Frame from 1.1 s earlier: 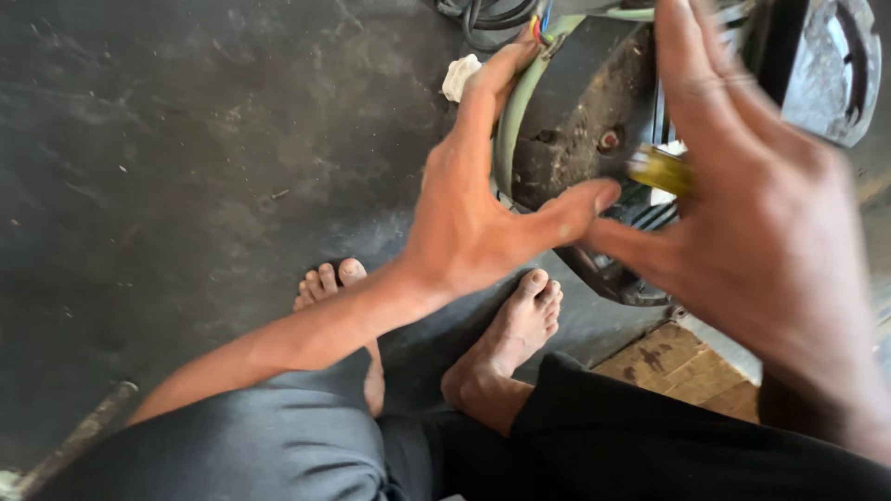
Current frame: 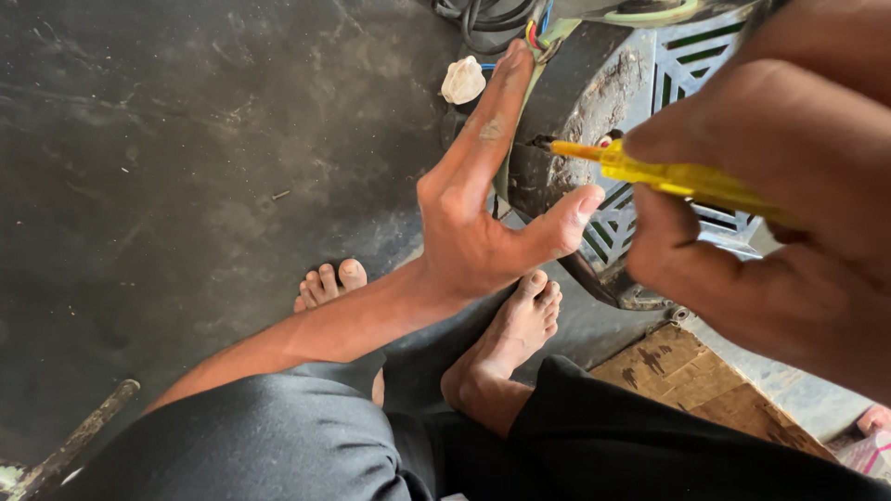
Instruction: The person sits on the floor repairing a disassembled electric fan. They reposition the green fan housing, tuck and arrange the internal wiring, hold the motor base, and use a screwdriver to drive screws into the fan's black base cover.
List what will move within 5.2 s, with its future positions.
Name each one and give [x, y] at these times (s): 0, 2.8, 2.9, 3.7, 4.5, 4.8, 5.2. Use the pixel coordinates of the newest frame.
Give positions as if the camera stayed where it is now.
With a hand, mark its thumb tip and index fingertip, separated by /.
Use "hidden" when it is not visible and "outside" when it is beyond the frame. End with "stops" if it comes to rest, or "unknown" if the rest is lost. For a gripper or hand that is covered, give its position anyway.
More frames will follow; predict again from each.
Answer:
fan motor housing with black vented base: [633, 125] [598, 276] [598, 274] [647, 40] [682, 32] [752, 77] [834, 129]
left hand: [588, 191]/[515, 58] [574, 190]/[519, 126] [578, 194]/[521, 134] [591, 200]/[513, 109] [607, 214]/[508, 122] [595, 209]/[504, 125] [585, 269]/[524, 177]
right hand: [668, 193]/[656, 137] [683, 146]/[688, 100] [682, 159]/[656, 110] [664, 177]/[655, 114] [632, 185]/[646, 153] [609, 185]/[628, 157] [610, 186]/[631, 158]

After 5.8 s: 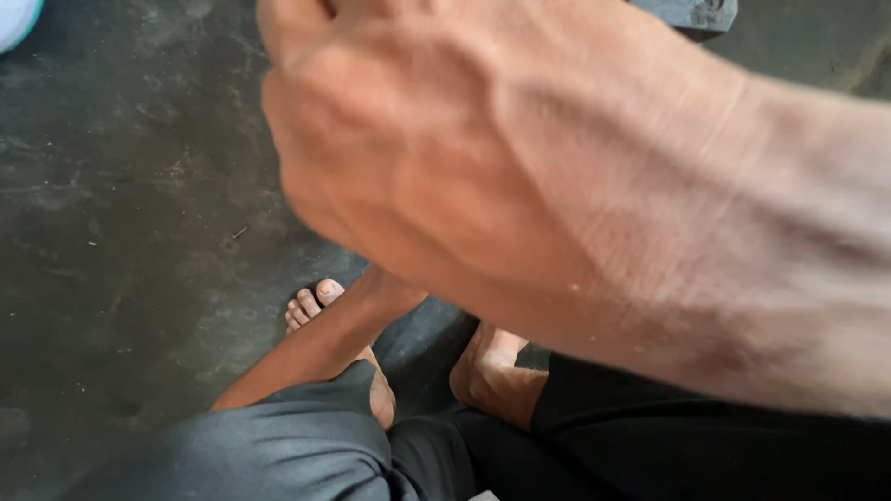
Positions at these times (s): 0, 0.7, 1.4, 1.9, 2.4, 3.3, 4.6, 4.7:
fan motor housing with black vented base: [689, 14] [688, 20] [686, 26] [700, 5] [701, 9] [524, 222] [575, 170] [597, 145]
left hand: [522, 220]/[437, 140] [512, 219]/[421, 135] [516, 214]/[429, 126] [492, 167]/[386, 71] [505, 185]/[400, 92] [456, 143]/[365, 94] [512, 189]/[562, 130] [563, 257]/[656, 166]
right hand: [462, 143]/[468, 111] [451, 150]/[456, 115] [446, 140]/[451, 103] [447, 132]/[451, 88] [477, 142]/[488, 103] [492, 152]/[501, 118] unknown

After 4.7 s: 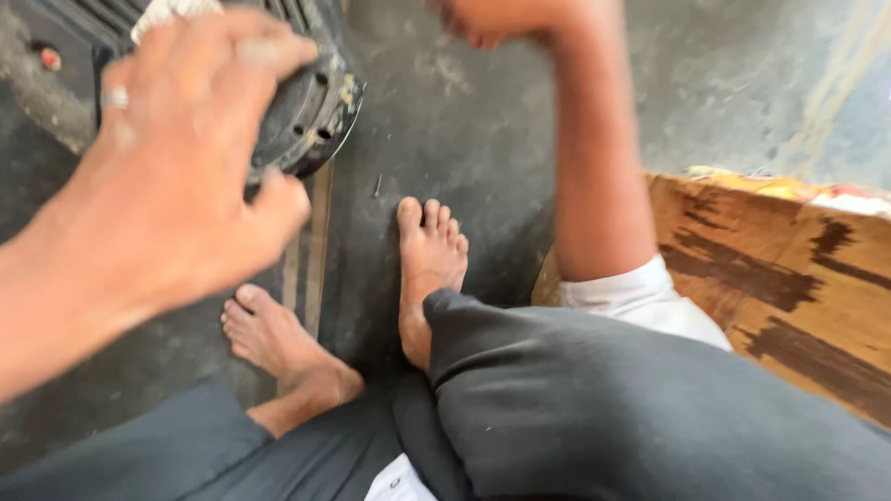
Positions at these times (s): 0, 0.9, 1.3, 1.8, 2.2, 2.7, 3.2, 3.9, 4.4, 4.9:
fan motor housing with black vented base: [195, 63] [168, 14] [162, 8] outside [151, 7] [147, 4] [149, 3] [147, 5] [159, 11] [210, 15]
yellow screwdriver: hidden hidden outside [384, 39] [360, 65] [342, 71] [359, 77] [363, 87] [477, 7] [481, 15]
small dark screw: [377, 185] [397, 113] [411, 60] [308, 132] [292, 141] hidden hidden hidden [392, 80] [390, 87]
left hand: [282, 184]/[296, 61] [325, 171]/[300, 29] [320, 171]/[299, 20] [319, 178]/[299, 25] [321, 175]/[296, 21] [322, 176]/[295, 20] [317, 170]/[299, 22] [314, 171]/[300, 21] [314, 183]/[312, 50] [288, 209]/[338, 101]
right hand: [458, 39]/[461, 25] [387, 184]/[375, 166] [440, 61]/[437, 49] [381, 124]/[354, 108] [358, 128]/[333, 107] [342, 128]/[321, 96] [341, 119]/[320, 87] [346, 116]/[328, 90] [425, 49]/[414, 27] [427, 55]/[422, 38]

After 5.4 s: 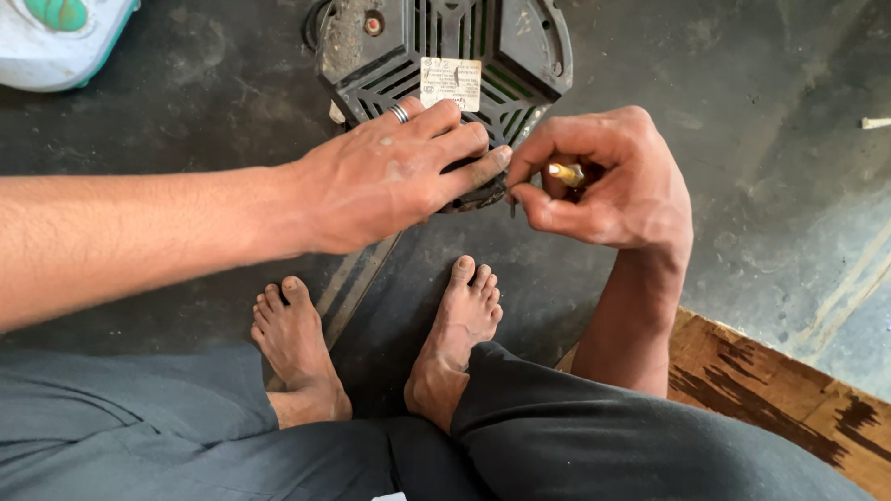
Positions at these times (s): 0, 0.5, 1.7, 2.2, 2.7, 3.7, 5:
yellow screwdriver: [568, 174] [567, 184] [555, 182] [532, 188] [507, 199] [565, 184] [498, 179]
small dark screw: [512, 205] [506, 214] [480, 198] [461, 190] hidden hidden hidden
left hand: [422, 205]/[501, 155] [434, 198]/[497, 161] [428, 195]/[513, 127] [437, 216]/[511, 112] [437, 214]/[506, 104] [460, 209]/[498, 140] [451, 212]/[502, 142]
right hand: [525, 194]/[524, 177] [523, 201]/[519, 185] [498, 198]/[496, 184] [479, 192]/[478, 178] [480, 215]/[465, 195] [570, 201]/[561, 153] [473, 191]/[501, 162]

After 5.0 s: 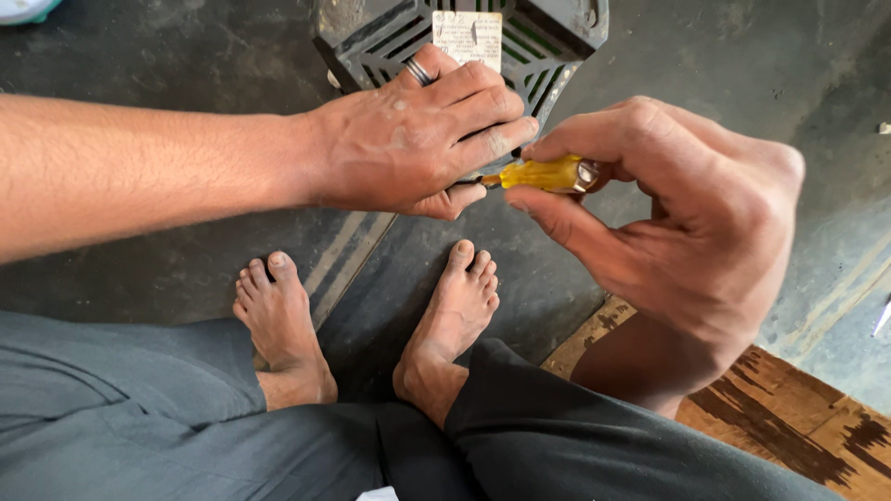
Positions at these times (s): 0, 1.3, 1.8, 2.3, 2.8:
yellow screwdriver: [543, 174] [514, 190] [545, 200] [532, 191] [537, 196]
left hand: [465, 200]/[532, 126] [495, 218]/[530, 191] [527, 224]/[522, 157] [510, 215]/[523, 173] [499, 217]/[545, 158]
right hand: [510, 185]/[550, 155] [533, 229]/[521, 193] [478, 209]/[566, 195] [538, 225]/[536, 162] [517, 223]/[552, 169]

